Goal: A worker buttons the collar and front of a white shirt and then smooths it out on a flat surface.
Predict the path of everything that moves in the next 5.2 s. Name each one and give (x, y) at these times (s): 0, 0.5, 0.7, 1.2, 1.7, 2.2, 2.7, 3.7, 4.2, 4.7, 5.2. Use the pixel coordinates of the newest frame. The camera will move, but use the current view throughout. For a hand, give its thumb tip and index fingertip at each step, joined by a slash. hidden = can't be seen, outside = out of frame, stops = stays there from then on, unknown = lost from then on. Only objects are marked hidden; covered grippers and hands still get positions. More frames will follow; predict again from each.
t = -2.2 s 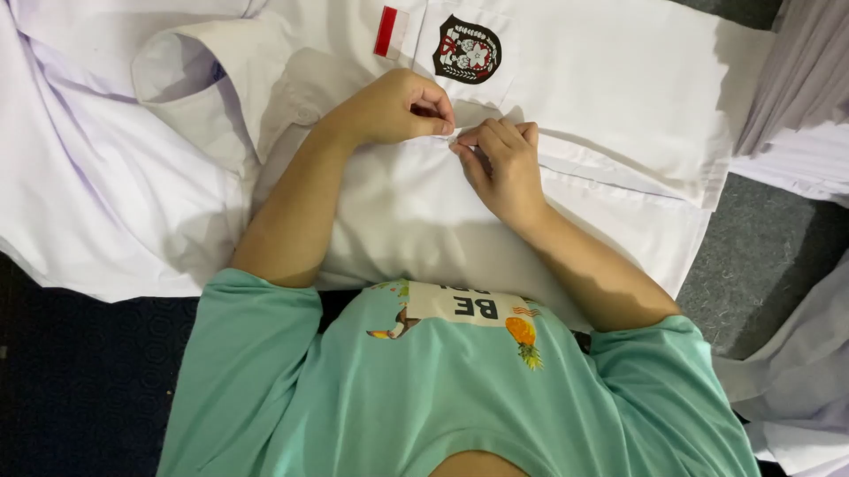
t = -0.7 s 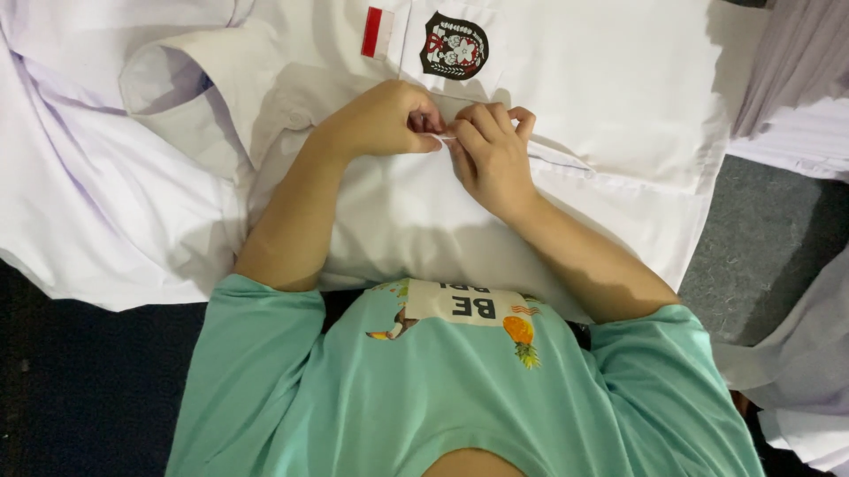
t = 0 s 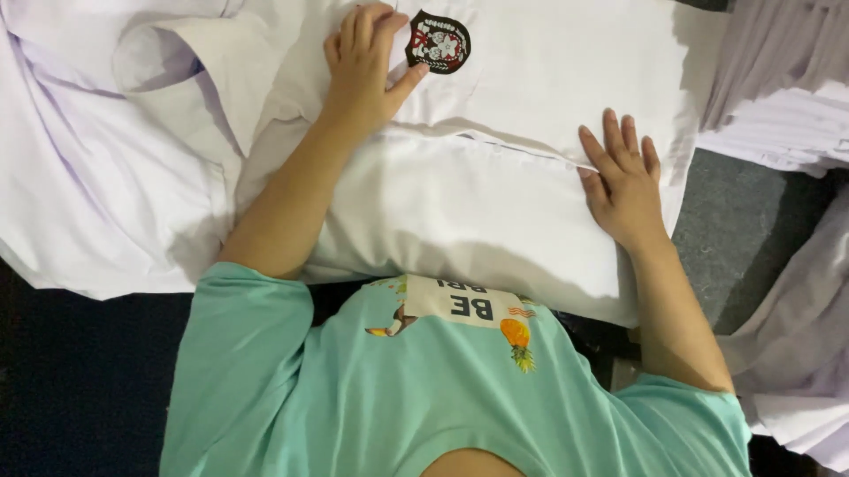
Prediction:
left hand: (425, 69)/(404, 24) (424, 72)/(409, 28) (434, 81)/(421, 29) (490, 133)/(488, 141) (494, 132)/(495, 132) (493, 129)/(494, 128) (493, 131)/(494, 131) (499, 138)/(500, 137) (498, 150)/(500, 147) (491, 155)/(488, 144) (492, 151)/(485, 142)
right hand: (587, 171)/(586, 131) (663, 179)/(653, 160) (680, 188)/(669, 166) (506, 177)/(513, 182) (499, 155)/(502, 149) (500, 157)/(497, 151) (498, 158)/(495, 151) (503, 147)/(510, 150) (505, 147)/(517, 126) (506, 151)/(512, 149) (506, 148)/(512, 149)

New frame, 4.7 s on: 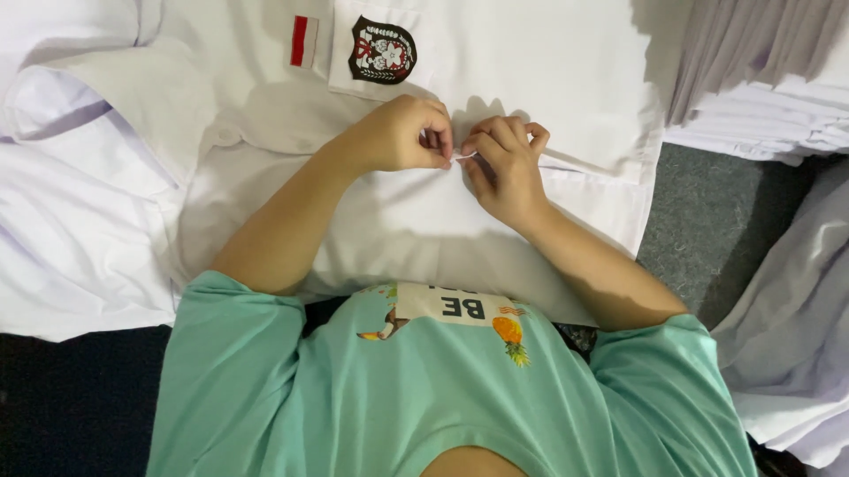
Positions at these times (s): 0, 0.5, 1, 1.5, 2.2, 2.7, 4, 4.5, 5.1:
left hand: (446, 167)/(442, 156) (448, 162)/(440, 153) (445, 166)/(445, 153) (449, 160)/(447, 152) (450, 158)/(467, 149) (517, 154)/(520, 157) (525, 149)/(526, 142) (531, 152)/(533, 152) (528, 164)/(530, 157)
right hand: (464, 160)/(468, 158) (464, 156)/(469, 158) (465, 154)/(466, 156) (535, 168)/(539, 152) (635, 176)/(632, 175) (601, 206)/(595, 196) (534, 174)/(538, 171) (537, 162)/(545, 162) (538, 160)/(551, 142)

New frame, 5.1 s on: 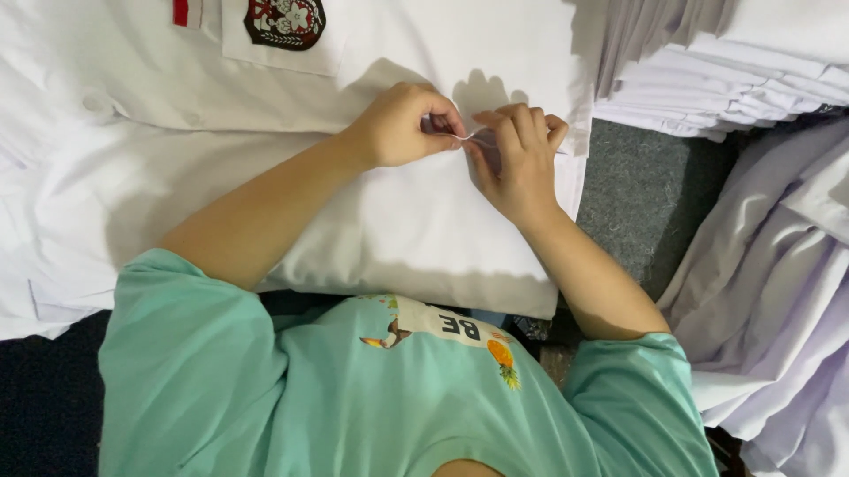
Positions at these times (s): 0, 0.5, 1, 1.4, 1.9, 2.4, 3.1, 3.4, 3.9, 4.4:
left hand: (459, 146)/(461, 139) (456, 146)/(457, 135) (456, 138)/(449, 144) (455, 143)/(467, 133) (467, 136)/(466, 138) (474, 155)/(484, 95) (310, 172)/(272, 135) (285, 163)/(243, 121) (340, 181)/(308, 126) (377, 173)/(342, 124)
right hand: (467, 141)/(479, 120) (473, 137)/(471, 135) (482, 131)/(473, 131) (476, 148)/(497, 135) (576, 120)/(588, 174) (574, 148)/(602, 168) (562, 173)/(591, 183) (569, 175)/(595, 188) stops

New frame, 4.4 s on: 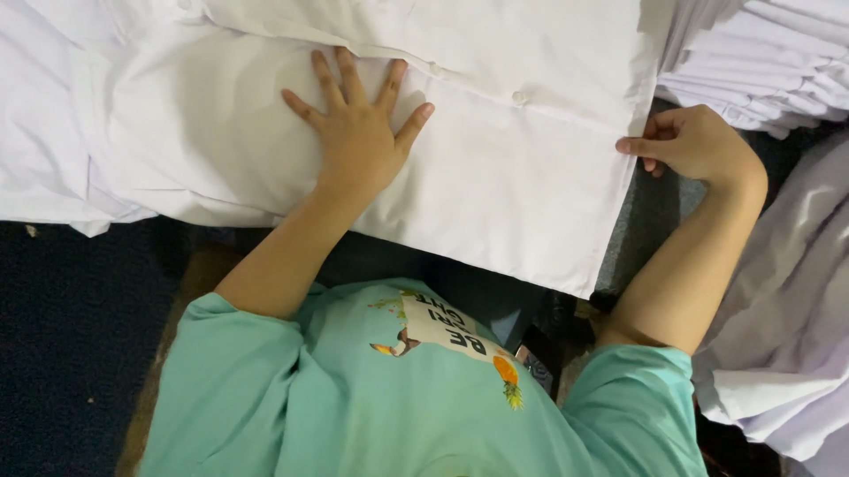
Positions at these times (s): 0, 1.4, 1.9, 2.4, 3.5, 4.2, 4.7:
left hand: (429, 107)/(400, 61) (375, 73)/(379, 67) (404, 100)/(411, 60) (411, 23)/outside outside outside outside
right hand: (619, 147)/(640, 162) (587, 137)/(596, 131) (593, 92)/(605, 73) (571, 76)/(613, 36) (551, 2)/outside outside outside

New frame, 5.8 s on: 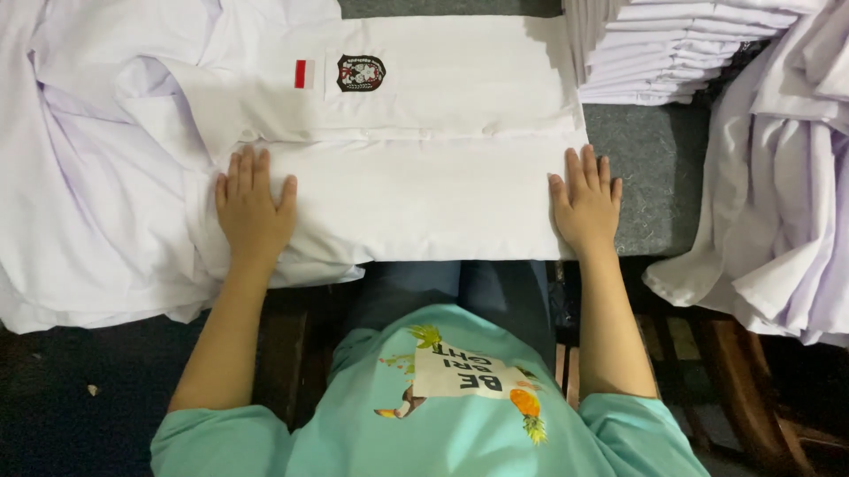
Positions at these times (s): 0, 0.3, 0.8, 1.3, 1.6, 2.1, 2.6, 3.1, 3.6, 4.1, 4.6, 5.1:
white short-sleeved shirt with badge and flag patch: (365, 138) (365, 139) (362, 135) (364, 139) (364, 138) (338, 190) (350, 186) (407, 195) (404, 193) (421, 203) (401, 238) (408, 237)
left hand: (294, 182)/(265, 154) (332, 182)/(306, 154) (300, 189)/(269, 161) (225, 200)/(162, 170) (214, 198)/(199, 212) (119, 178)/(120, 189) (169, 143)/(157, 158) (279, 40)/(261, 51) (370, 211)/(330, 243) (307, 226)/(314, 245) (242, 237)/(258, 265) (176, 201)/(178, 201)
right hand: (553, 176)/(568, 153) (523, 181)/(562, 151) (505, 188)/(527, 164) (571, 209)/(600, 197) (573, 200)/(597, 201) (540, 329)/(563, 321) (544, 129)/(565, 103) (633, 320)/(642, 326) (559, 202)/(562, 191) (559, 191)/(568, 192) (604, 176)/(625, 171) (634, 134)/(653, 144)

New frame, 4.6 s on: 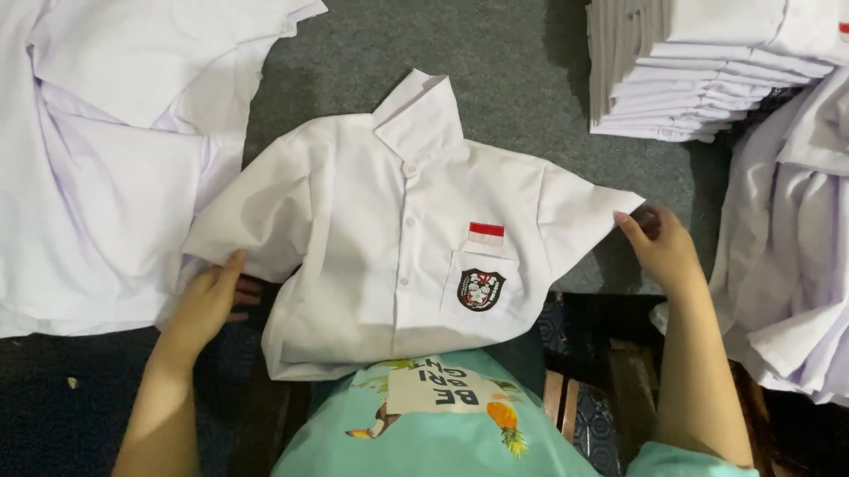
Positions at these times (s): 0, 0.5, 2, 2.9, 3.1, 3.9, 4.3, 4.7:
white short-sleeved shirt with badge and flag patch: (406, 265) (414, 269) (441, 253) (438, 244) (439, 244) (446, 255) (444, 245) (440, 244)
left hand: (240, 253)/(255, 280) (173, 217)/(176, 215) (428, 191)/(400, 143) (474, 85)/(476, 54) (462, 83)/(476, 78) (542, 179)/(542, 135) (390, 166)/(366, 113) (239, 218)/(200, 218)
right hand: (619, 215)/(640, 210) (654, 175)/(672, 187) (513, 202)/(531, 167) (485, 164)/(499, 133) (509, 152)/(522, 125) (651, 193)/(674, 175) (460, 167)/(473, 114) (314, 202)/(306, 154)

